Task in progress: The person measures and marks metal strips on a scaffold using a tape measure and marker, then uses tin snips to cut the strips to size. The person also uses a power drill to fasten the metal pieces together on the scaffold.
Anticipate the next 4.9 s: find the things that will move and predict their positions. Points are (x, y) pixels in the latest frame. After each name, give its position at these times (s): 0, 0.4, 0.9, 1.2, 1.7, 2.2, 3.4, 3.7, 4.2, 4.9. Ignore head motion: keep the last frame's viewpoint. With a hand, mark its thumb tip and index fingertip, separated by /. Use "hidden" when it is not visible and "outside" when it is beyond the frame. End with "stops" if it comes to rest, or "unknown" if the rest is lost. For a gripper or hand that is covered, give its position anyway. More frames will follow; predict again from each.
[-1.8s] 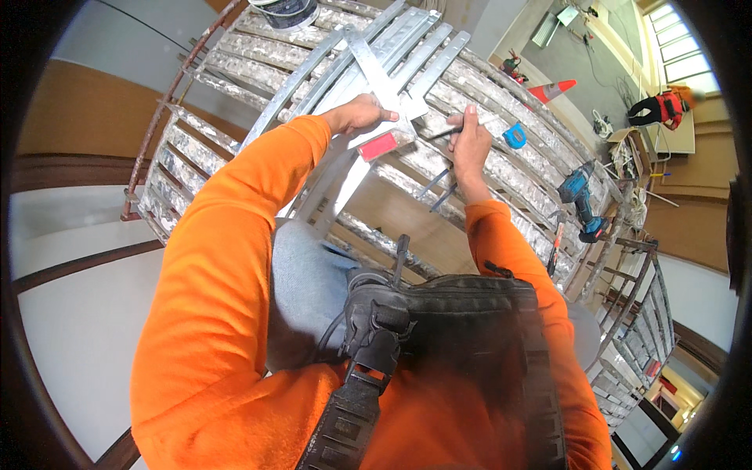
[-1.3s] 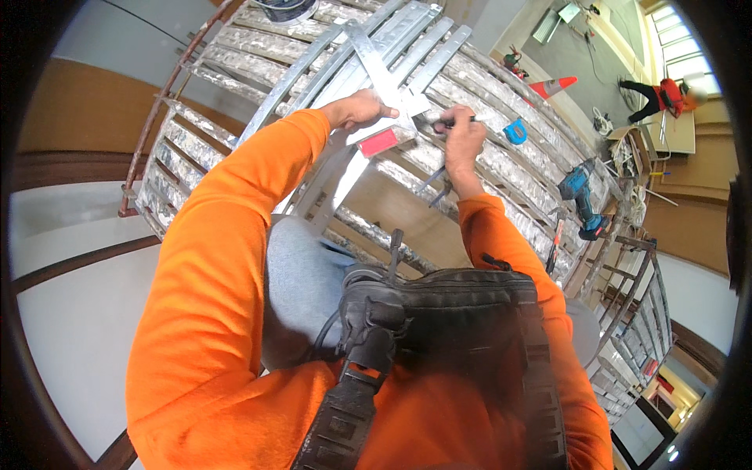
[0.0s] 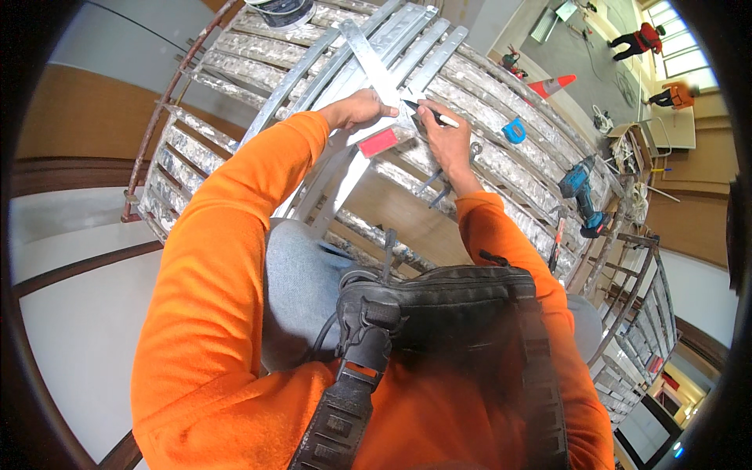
steel try square with red handle: (385, 89) (382, 89) (382, 85) (381, 83) (379, 82) (375, 84) outside outside outside outside
black marker with white cap: (431, 113) (433, 109) (437, 114) (444, 110) (428, 107) (407, 149) (499, 53) (561, 88) (534, 84) (541, 80)
galvanized metal strip: (331, 167) (330, 166) (330, 164) (329, 162) (326, 165) (337, 157) (350, 84) (389, 106) (390, 113) (391, 114)
left hand: (401, 110)/(385, 119) (396, 109)/(386, 117) (397, 107)/(384, 113) (399, 102)/(384, 110) (396, 103)/(381, 111) (390, 101)/(380, 107) (413, 19)/(412, 14) (470, 20)/(461, 29) (493, 14)/(481, 52) (494, 11)/(478, 52)
right hand: (423, 109)/(422, 104) (425, 105)/(423, 101) (428, 111)/(425, 108) (434, 105)/(431, 102) (420, 105)/(417, 99) (399, 129)/(394, 133) (484, 44)/(470, 50) (542, 69)/(521, 72) (513, 68)/(498, 66) (523, 62)/(512, 60)

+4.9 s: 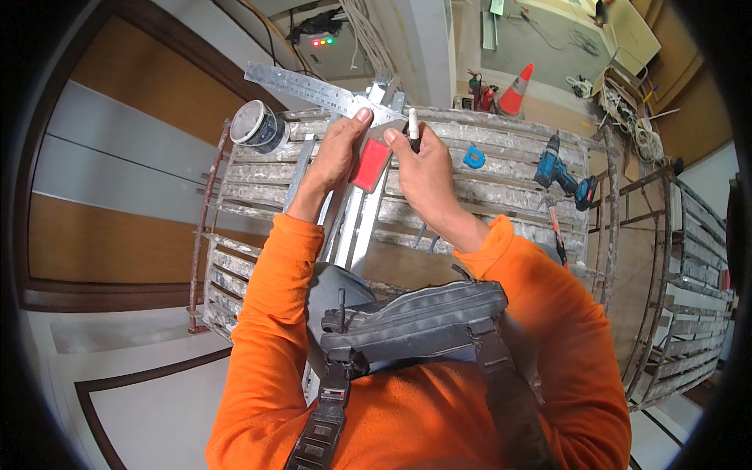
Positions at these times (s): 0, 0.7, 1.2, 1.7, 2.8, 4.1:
black marker with white cap: (414, 133) (420, 131) (464, 108) (454, 115) (468, 120) (432, 127)
galvanized metal strip: (336, 209) (340, 206) (336, 212) (335, 212) (324, 208) (323, 219)
left hand: (362, 108)/(373, 138) (368, 109)/(373, 136) (381, 107)/(384, 141) (385, 105)/(389, 134) (364, 105)/(373, 131) (380, 114)/(372, 147)
right hand: (390, 133)/(390, 133) (397, 130)/(394, 135) (463, 83)/(443, 92) (440, 104)/(431, 103) (441, 103)/(437, 111) (414, 121)/(406, 111)

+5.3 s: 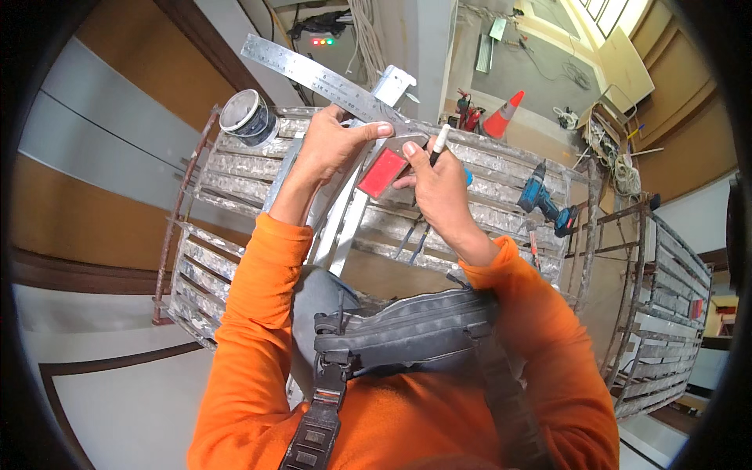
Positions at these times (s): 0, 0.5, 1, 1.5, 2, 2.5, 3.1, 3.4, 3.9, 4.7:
steel try square with red handle: (356, 101) (357, 105) (363, 102) (362, 98) (375, 101) (372, 102) (373, 101) (364, 95) (358, 104) (365, 97)
black marker with white cap: (436, 150) (426, 147) (436, 147) (438, 151) (463, 124) (451, 124) (450, 127) (470, 128) (455, 149) (450, 148)
left hand: (390, 127)/(376, 119) (381, 125)/(371, 130) (390, 120)/(387, 123) (392, 121)/(390, 124) (406, 126)/(400, 130) (411, 128)/(402, 136) (407, 129)/(399, 133) (399, 122)/(397, 124) (389, 144)/(394, 127) (392, 115)/(401, 128)
right hand: (407, 143)/(403, 152) (401, 145)/(399, 150) (407, 140)/(405, 151) (414, 136)/(409, 150) (449, 113)/(441, 110) (431, 117)/(427, 113) (432, 120)/(428, 114) (454, 133)/(450, 142) (427, 139)/(423, 151) (420, 140)/(419, 156)

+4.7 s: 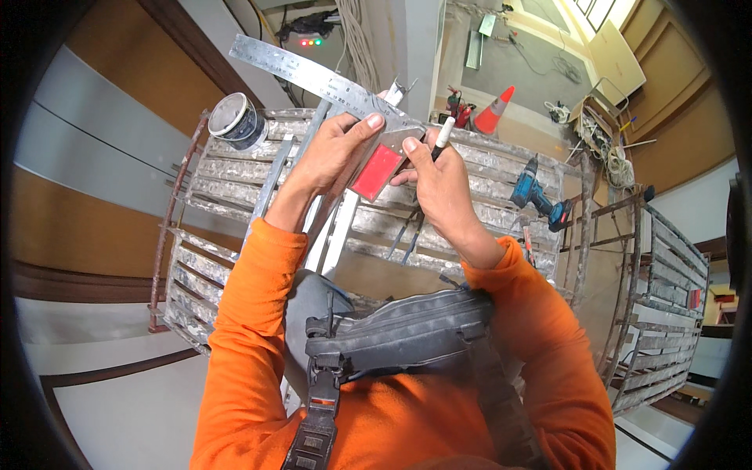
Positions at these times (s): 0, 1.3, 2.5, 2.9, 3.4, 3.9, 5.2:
steel try square with red handle: (349, 96) (337, 93) (334, 93) (335, 96) (334, 96) (333, 91) (472, 209)
black marker with white cap: (438, 146) (458, 133) (461, 135) (466, 137) (460, 134) (458, 146) (502, 247)
galvanized metal strip: (325, 206) (318, 218) (323, 221) (322, 224) (322, 225) (318, 216) (286, 224)
left hand: (378, 113)/(388, 126) (383, 121)/(374, 145) (391, 126)/(399, 121) (391, 121)/(396, 131) (393, 120)/(400, 128) (385, 116)/(393, 128) (336, 190)/(333, 173)
right hand: (407, 138)/(406, 154) (437, 119)/(426, 136) (444, 121)/(436, 114) (447, 121)/(440, 117) (437, 121)/(432, 111) (432, 125)/(422, 124) (491, 238)/(488, 235)

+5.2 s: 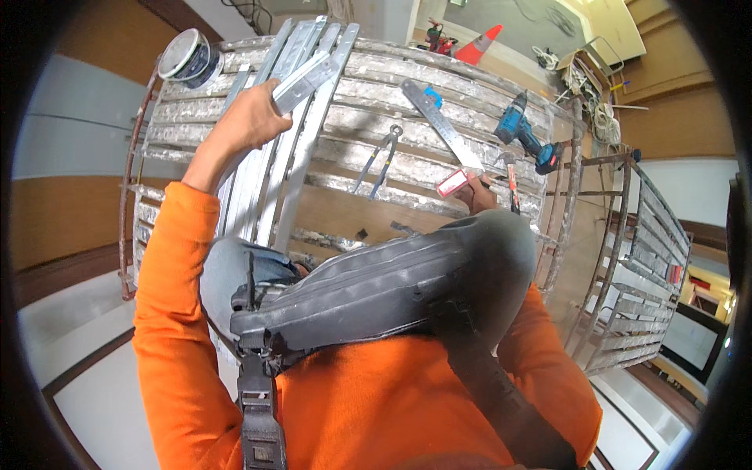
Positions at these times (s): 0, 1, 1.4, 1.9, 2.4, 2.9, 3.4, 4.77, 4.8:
steel try square with red handle: (450, 139) (475, 148) stops
black marker with white cap: (483, 183) (516, 186) (495, 66) (430, 26) (404, 41) (415, 34) (433, 102) (367, 102) (381, 101)
galvanized metal strip: (229, 164) (249, 167) (195, 154) (201, 132) (167, 117) (213, 118) (246, 215) (236, 210) (236, 210)
left hand: (285, 119)/(282, 99) (314, 133)/(316, 117) (314, 101)/(314, 84) (310, 80)/(345, 47) (303, 70)/(345, 38) (305, 93)/(298, 68) (307, 178)/(294, 162) (333, 93)/(327, 92) (325, 89)/(319, 91)
right hand: (471, 173)/(467, 170) (506, 170)/(502, 168) (470, 54)/(462, 45) (406, 22)/(394, 32) (380, 43)/(362, 40) (390, 39)/(374, 24) (412, 99)/(425, 120) (369, 115)/(382, 108) (375, 111)/(388, 104)

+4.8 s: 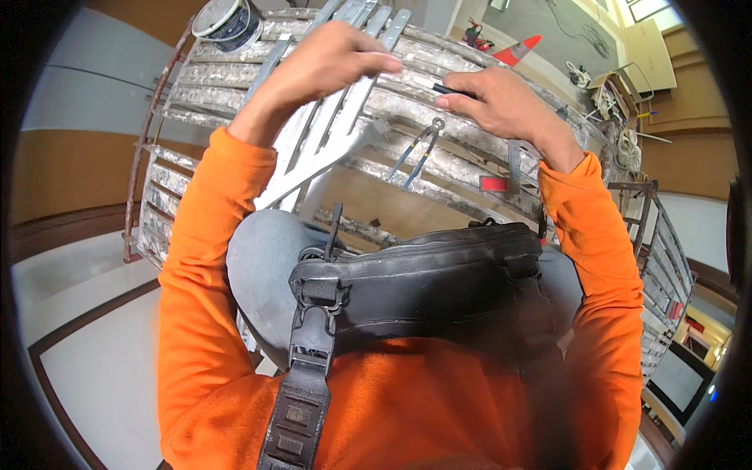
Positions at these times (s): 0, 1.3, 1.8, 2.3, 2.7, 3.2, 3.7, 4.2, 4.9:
black marker with white cap: (447, 89) (447, 24) hidden hidden hidden hidden hidden hidden hidden
galvanized metal strip: (288, 183) (288, 183) (307, 167) (277, 192) (286, 191) stops
small black bucket with white rim: (227, 22) (227, 22) (227, 22) (227, 22) (219, 25) (214, 30) (205, 56) (201, 58) (187, 55)
red-handled tin snips: hidden hidden hidden hidden hidden (217, 29) (217, 29) (217, 29) (188, 51)
left hand: (392, 65)/(380, 66) (406, 42)/(408, 25) (323, 172)/(325, 142) (309, 155)/(304, 138) (217, 48)/(206, 35) (212, 50)/(210, 42) (224, 63)/(224, 51) (209, 55)/(211, 46) (171, 38)/(172, 32)
right hand: (441, 98)/(451, 94) (459, 8)/(438, 14) unknown

